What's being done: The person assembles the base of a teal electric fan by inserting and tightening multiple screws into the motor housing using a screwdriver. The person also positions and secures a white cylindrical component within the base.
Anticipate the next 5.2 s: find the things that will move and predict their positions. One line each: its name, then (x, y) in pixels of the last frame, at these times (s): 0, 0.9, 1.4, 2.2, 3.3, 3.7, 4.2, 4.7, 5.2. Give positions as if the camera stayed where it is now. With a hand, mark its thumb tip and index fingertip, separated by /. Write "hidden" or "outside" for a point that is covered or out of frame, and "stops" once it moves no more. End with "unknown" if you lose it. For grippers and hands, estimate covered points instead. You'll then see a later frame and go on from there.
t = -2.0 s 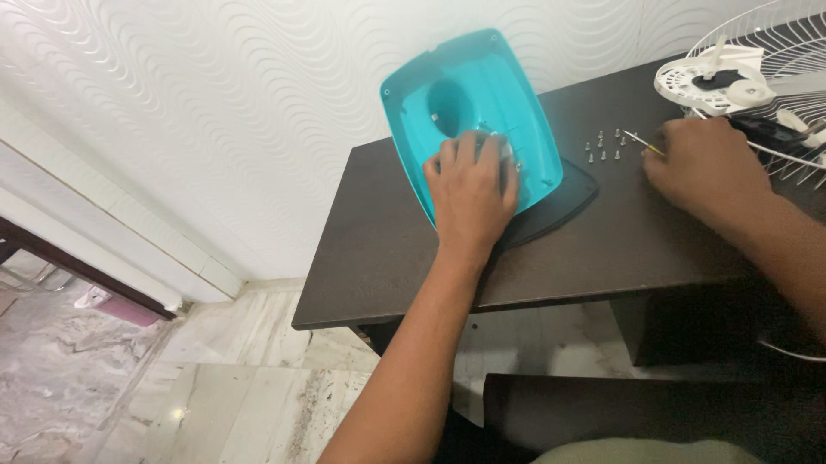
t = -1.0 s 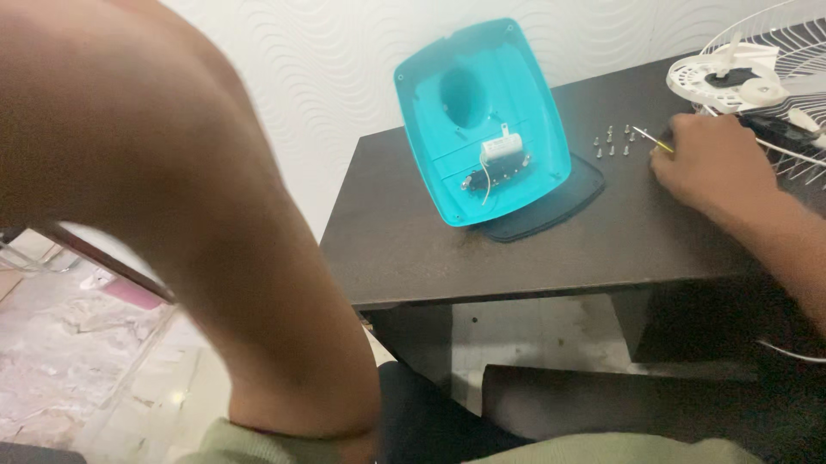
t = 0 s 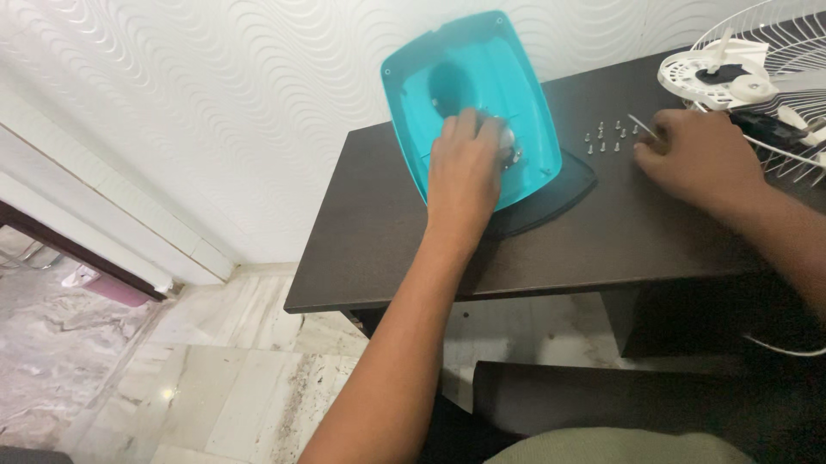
yellow-handled screwdriver: (656, 137) (577, 100) (575, 99) (580, 93) (582, 96) (587, 90) (562, 83) (544, 80) (532, 87)
white cylindrical capacitor: (503, 138) (513, 136) (517, 139) (519, 134) (522, 134) (521, 127) (509, 124) (497, 123) (486, 130)
left hand: (502, 148)/(501, 133) (507, 145)/(503, 127) (515, 149)/(512, 131) (518, 149)/(515, 128) (518, 143)/(500, 122) (491, 142)/(487, 135) (514, 152)/(479, 116) (492, 145)/(480, 117) (485, 147)/(475, 119)
right hand: (645, 152)/(663, 146) (527, 116)/(529, 105) (526, 120)/(525, 112) (529, 117)/(530, 111) (530, 115)/(527, 110) (531, 107)/(528, 101) (516, 102)/(513, 93) (502, 103)/(501, 97) (492, 108)/(494, 101)

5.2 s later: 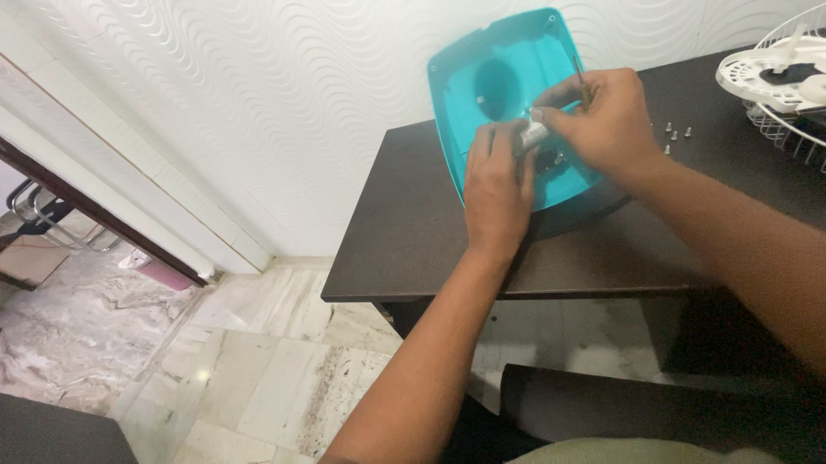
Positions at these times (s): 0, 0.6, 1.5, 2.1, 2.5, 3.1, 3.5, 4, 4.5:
yellow-handled screwdriver: (585, 90) (590, 88) (591, 92) (648, 99) (710, 109) (703, 117) (688, 105) (608, 98) hidden
white cylindrical capacitor: (532, 134) (534, 130) (532, 129) (575, 136) (629, 144) (619, 144) (613, 144) (544, 134) (535, 136)
left hand: (531, 152)/(523, 123) (527, 149)/(520, 121) (523, 147)/(518, 118) (591, 143)/(567, 107) (692, 41)/(679, 12) outside (633, 88)/(597, 69) (542, 153)/(532, 129) (525, 153)/(523, 126)
right hand: (540, 111)/(542, 104) (541, 111)/(546, 101) (542, 114)/(547, 105) (587, 112)/(584, 108) (645, 120)/(637, 123) (645, 122)/(650, 141) (619, 118)/(613, 116) (553, 111)/(562, 97) (593, 103)/(605, 98)

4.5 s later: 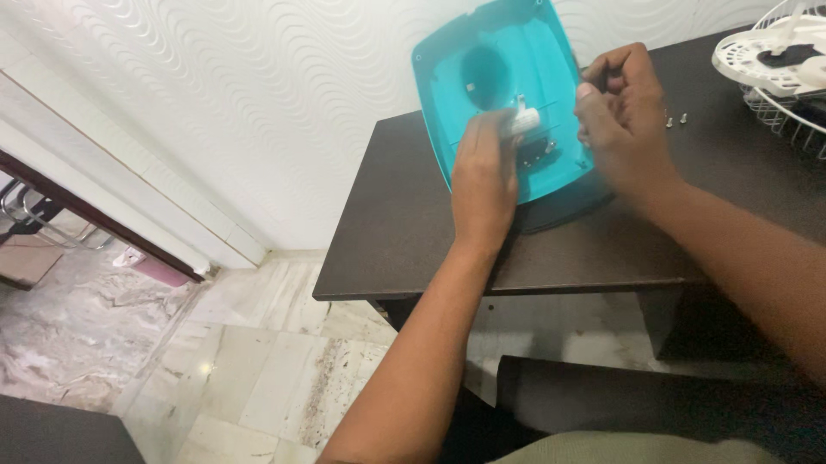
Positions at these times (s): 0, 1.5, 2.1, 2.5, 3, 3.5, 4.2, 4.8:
yellow-handled screwdriver: hidden (603, 74) (563, 84) (547, 69) (546, 67) (548, 74) (568, 64) (580, 89)
right hand: (582, 86)/(593, 81) (592, 78)/(580, 70) (543, 105)/(540, 87) (534, 101)/(536, 87) (537, 101)/(539, 87) (533, 100)/(537, 90) (555, 67)/(554, 39) (572, 99)/(571, 85)

